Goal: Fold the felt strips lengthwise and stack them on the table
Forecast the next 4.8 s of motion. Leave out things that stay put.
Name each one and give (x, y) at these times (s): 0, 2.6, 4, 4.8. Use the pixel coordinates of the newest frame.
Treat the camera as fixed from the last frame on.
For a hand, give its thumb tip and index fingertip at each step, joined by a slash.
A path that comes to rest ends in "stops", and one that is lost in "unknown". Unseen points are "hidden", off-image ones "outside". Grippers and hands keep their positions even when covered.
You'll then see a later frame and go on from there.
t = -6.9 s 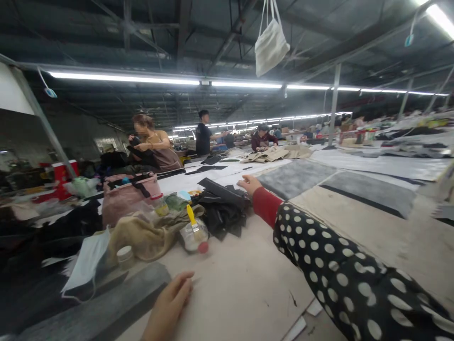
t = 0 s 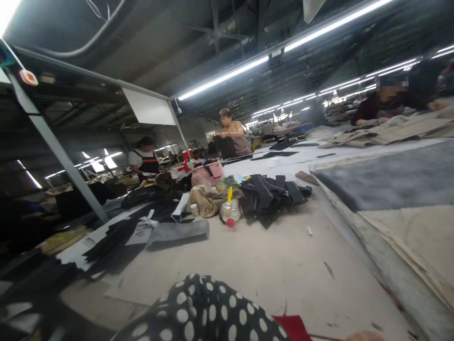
grey and black felt strip: hidden hidden (258, 216) (216, 283)

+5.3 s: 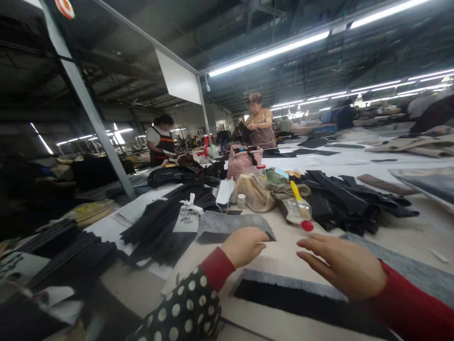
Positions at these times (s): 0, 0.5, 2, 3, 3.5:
dark felt strip with grey backing: (234, 224) (234, 224) (232, 226) (223, 234) (216, 242)
left hand: (268, 249)/(271, 244) (257, 242)/(257, 244) (255, 234)/(257, 237) unknown
right hand: (301, 252)/(299, 250) (259, 241)/(260, 243) (261, 244)/(264, 245) (261, 242)/(265, 246) (256, 219)/(250, 246)

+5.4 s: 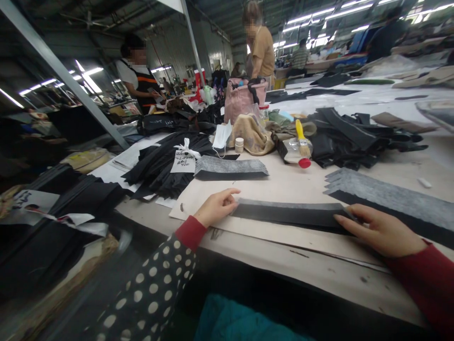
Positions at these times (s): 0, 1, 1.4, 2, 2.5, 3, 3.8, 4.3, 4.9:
grey and black felt strip: (287, 207) (287, 207) (287, 207) (286, 211) (287, 212) (290, 212) (283, 211) (280, 210) (278, 210)
dark felt strip with grey backing: (287, 217) (285, 216) (285, 216) (284, 217) (284, 217) (286, 217) (280, 216) (278, 214) (276, 215)
left hand: (237, 205)/(241, 193) (239, 205)/(241, 200) (242, 205)/(245, 209) (314, 217)/(319, 222) (338, 228)/(339, 227) (343, 230)/(339, 228) (347, 233)/(347, 231) stops

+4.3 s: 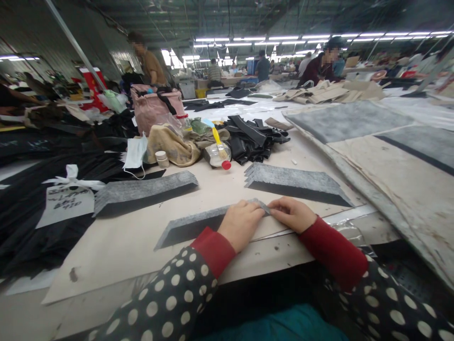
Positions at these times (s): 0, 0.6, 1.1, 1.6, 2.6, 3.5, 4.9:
grey and black felt strip: (213, 219) (211, 220) (211, 219) (211, 220) (210, 219) (208, 219) (241, 211)
dark felt strip with grey backing: (211, 224) (209, 226) (209, 225) (210, 225) (209, 225) (204, 225) (248, 215)
left hand: (261, 217)/(265, 215) (261, 217)/(264, 216) (260, 219)/(267, 213) (260, 219)/(267, 213) (252, 213)/(258, 213) (247, 207)/(247, 203) (247, 207)/(256, 206)
right hand: (273, 211)/(268, 210) (272, 212)/(265, 212) (280, 223)/(269, 217) (271, 212)/(257, 209) (268, 210)/(256, 208) (260, 204)/(253, 198) (262, 206)/(261, 208)

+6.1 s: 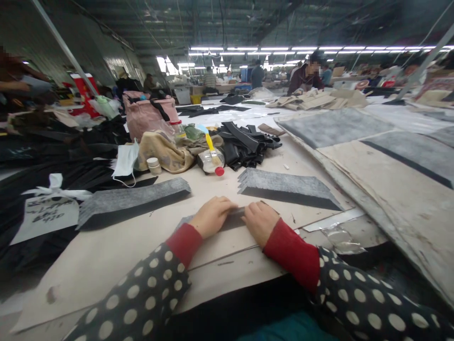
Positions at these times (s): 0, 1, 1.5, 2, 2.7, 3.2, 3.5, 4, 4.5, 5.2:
grey and black felt strip: (237, 214) (225, 220) (215, 221) (207, 220) (200, 224) (207, 223) (232, 235) (254, 258) (253, 253) (252, 251)
dark felt strip with grey backing: (236, 222) (223, 227) (214, 229) (206, 230) (197, 233) (207, 231) (230, 240) (250, 263) (249, 257) (248, 255)
left hand: (230, 211)/(239, 208) (219, 215)/(226, 214) (203, 219)/(213, 217) (191, 220)/(200, 215) (186, 224)/(199, 224) (191, 231)/(198, 224) (191, 225)/(198, 204) (216, 215)/(219, 194) (211, 213)/(215, 193) (206, 209)/(211, 208)
right hand: (243, 217)/(247, 216) (229, 220)/(234, 218) (228, 218)/(220, 217) (217, 221)/(218, 218) (208, 224)/(208, 227) (222, 223)/(223, 223) (244, 242)/(240, 237) (221, 217)/(214, 203) (222, 210)/(215, 203) (222, 208)/(215, 207)

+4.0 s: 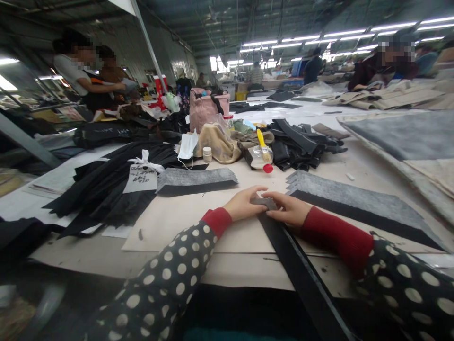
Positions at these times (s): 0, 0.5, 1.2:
left hand: (265, 210)/(268, 190) (259, 207)/(264, 189) (253, 202)/(258, 203)

